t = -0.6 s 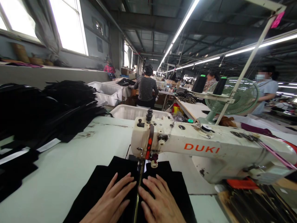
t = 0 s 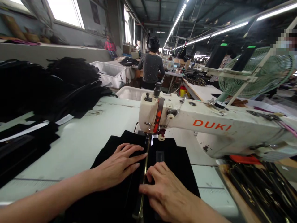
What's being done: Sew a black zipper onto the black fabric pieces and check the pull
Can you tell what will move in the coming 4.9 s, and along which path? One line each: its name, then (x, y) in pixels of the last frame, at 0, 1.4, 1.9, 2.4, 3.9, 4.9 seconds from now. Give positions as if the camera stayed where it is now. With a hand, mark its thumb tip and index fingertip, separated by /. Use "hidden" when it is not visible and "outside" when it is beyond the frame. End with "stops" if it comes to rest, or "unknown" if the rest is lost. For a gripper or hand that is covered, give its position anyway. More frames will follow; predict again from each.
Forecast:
black fabric panel with gold-toothed zipper: (163, 177) (166, 160) (166, 161) (166, 158) (169, 166) (169, 165)
plain black fabric panel: (116, 173) (123, 152) (124, 152) (123, 151) (115, 171) (113, 173)
left hand: (137, 163)/(149, 156) (138, 177)/(146, 155) (137, 171)/(148, 154) (139, 172)/(150, 150) (136, 213)/(146, 180) (130, 203)/(147, 188)
right hand: (147, 198)/(141, 197) (146, 167)/(147, 156) (146, 167)/(147, 155) (155, 162)/(147, 150) (145, 203)/(147, 175) (149, 196)/(143, 184)

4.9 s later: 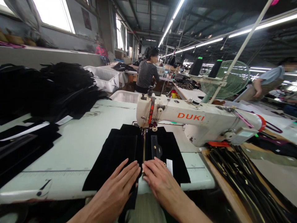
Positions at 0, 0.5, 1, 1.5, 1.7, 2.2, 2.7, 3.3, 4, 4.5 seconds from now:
black fabric panel with gold-toothed zipper: (161, 156) (162, 155) (161, 153) (159, 145) (160, 143) (159, 142) (160, 136) (161, 135) stops
plain black fabric panel: (115, 160) (116, 158) (119, 150) (121, 143) (122, 140) (119, 140) (123, 130) (124, 129) (125, 133) (125, 132)
right hand: (146, 175)/(140, 166) (145, 173)/(140, 166) (143, 167)/(141, 168) (141, 155)/(140, 156) (144, 154)/(140, 152) (145, 151)/(139, 151) (147, 142)/(141, 140) (149, 138)/(146, 134) (146, 133)/(146, 130) (147, 142)/(144, 138)

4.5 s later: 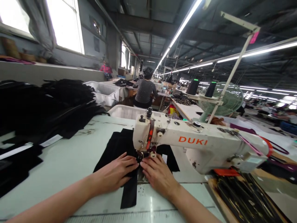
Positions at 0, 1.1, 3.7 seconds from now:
black fabric panel with gold-toothed zipper: (160, 158) (159, 156) outside
plain black fabric panel: (118, 158) (120, 153) outside
left hand: (127, 176)/(141, 169) (127, 168)/(141, 161) unknown
right hand: (144, 170)/(141, 165) (146, 165)/(140, 163) outside

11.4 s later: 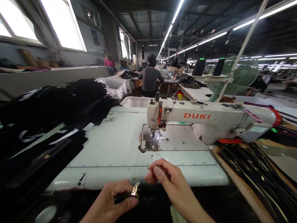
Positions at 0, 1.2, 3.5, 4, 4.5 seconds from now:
black fabric panel with gold-toothed zipper: (132, 204) (141, 197) (155, 191) (149, 197) (145, 199)
plain black fabric panel: (128, 214) (136, 208) (144, 193) (138, 199) (129, 201)
left hand: (140, 195)/(132, 207) (136, 193)/(136, 177) (133, 186)/(142, 183) (139, 182)/(136, 176) (138, 195)/(139, 191)
right hand: (151, 172)/(148, 175) (144, 192)/(144, 192) (160, 184)/(156, 168) (158, 192)/(154, 185) (156, 189)/(150, 190)

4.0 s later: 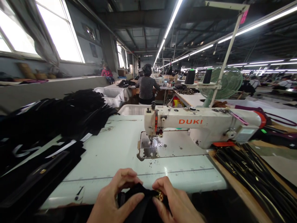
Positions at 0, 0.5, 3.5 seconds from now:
black fabric panel with gold-toothed zipper: (148, 204) (144, 207) (134, 206)
plain black fabric panel: (137, 208) (128, 211) (119, 210)
left hand: (138, 190)/(135, 184) (137, 204)/(139, 200) (127, 201)/(132, 188)
right hand: (157, 200)/(153, 192) (154, 196)/(149, 197) (140, 200)/(139, 201)

